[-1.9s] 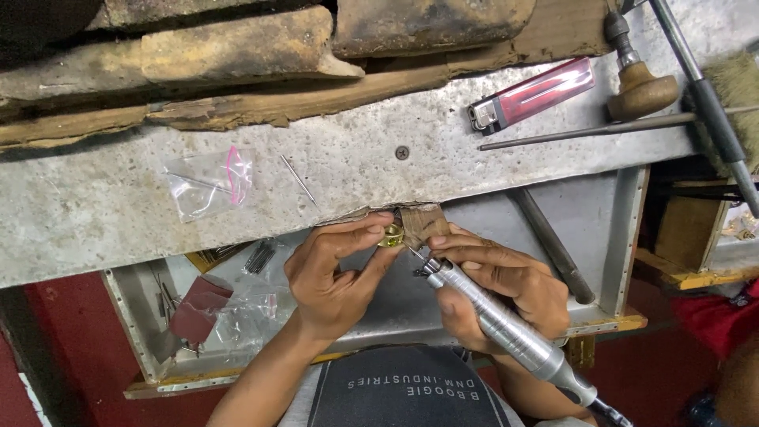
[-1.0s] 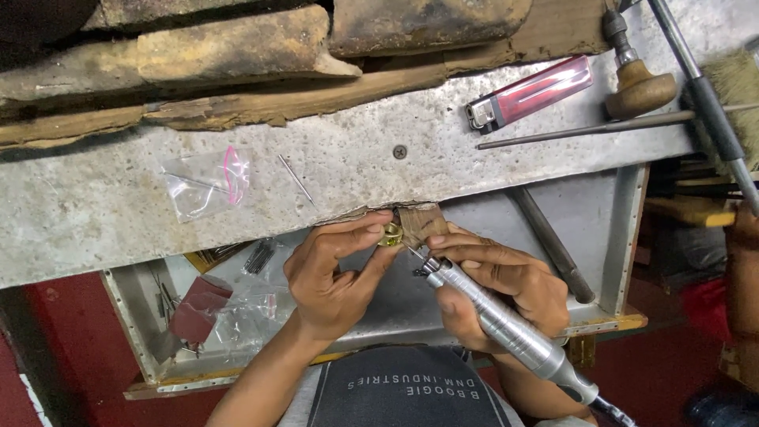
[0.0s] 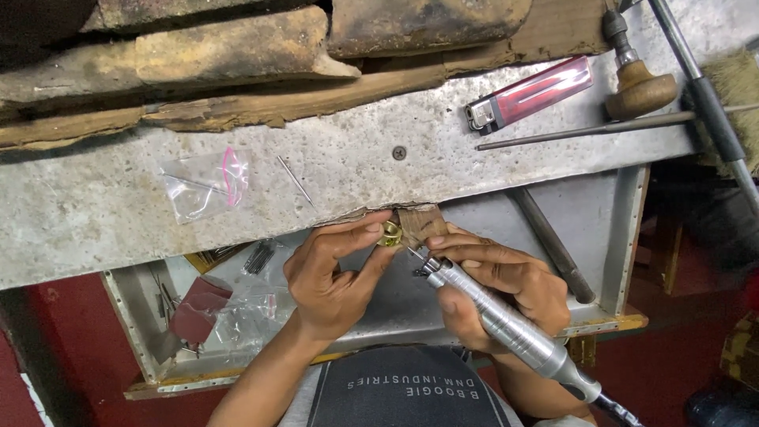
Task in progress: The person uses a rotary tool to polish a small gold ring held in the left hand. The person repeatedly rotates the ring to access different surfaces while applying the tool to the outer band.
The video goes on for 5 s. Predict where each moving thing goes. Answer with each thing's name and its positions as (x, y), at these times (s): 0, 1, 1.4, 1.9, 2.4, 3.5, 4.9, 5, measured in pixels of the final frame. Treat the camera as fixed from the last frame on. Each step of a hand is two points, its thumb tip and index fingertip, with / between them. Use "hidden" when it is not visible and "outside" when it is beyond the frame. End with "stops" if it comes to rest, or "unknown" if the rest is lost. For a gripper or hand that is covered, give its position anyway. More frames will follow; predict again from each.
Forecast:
right hand: (444, 296)/(473, 275) (439, 298)/(465, 268) (439, 300)/(463, 269) (435, 305)/(446, 273) (439, 300)/(450, 265) (440, 296)/(457, 264) (438, 301)/(448, 269) (452, 297)/(469, 265)

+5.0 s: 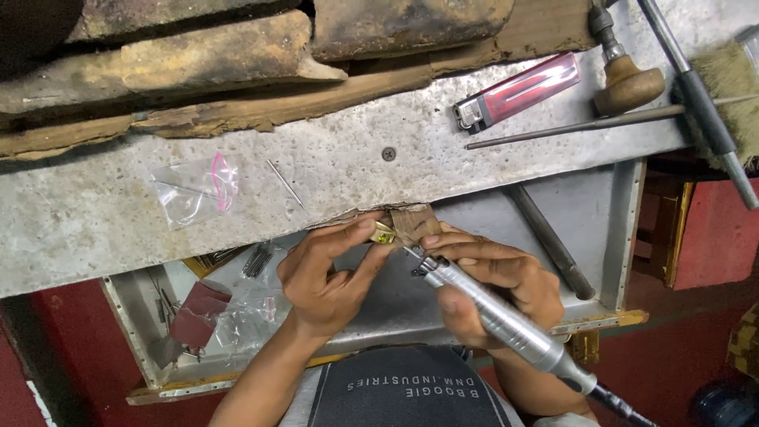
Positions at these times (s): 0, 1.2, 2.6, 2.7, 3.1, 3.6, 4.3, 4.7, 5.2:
left hand: (393, 250)/(363, 232) (391, 244)/(372, 225) (390, 239)/(376, 224) stops
right hand: (446, 295)/(463, 263) (423, 303)/(444, 270) (419, 301)/(455, 272) (424, 303)/(463, 271) (423, 301)/(461, 271) (424, 298)/(466, 272) (425, 297)/(463, 273) (423, 296)/(466, 277) (426, 297)/(461, 268)

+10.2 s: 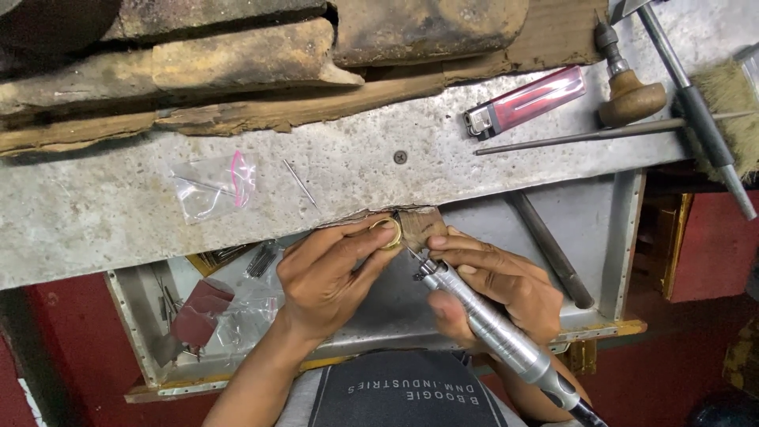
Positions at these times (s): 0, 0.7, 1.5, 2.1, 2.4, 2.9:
right hand: (431, 303)/(467, 278) (432, 304)/(467, 275) (432, 304)/(469, 277) (456, 301)/(461, 266) (444, 295)/(446, 271) (444, 295)/(453, 262)

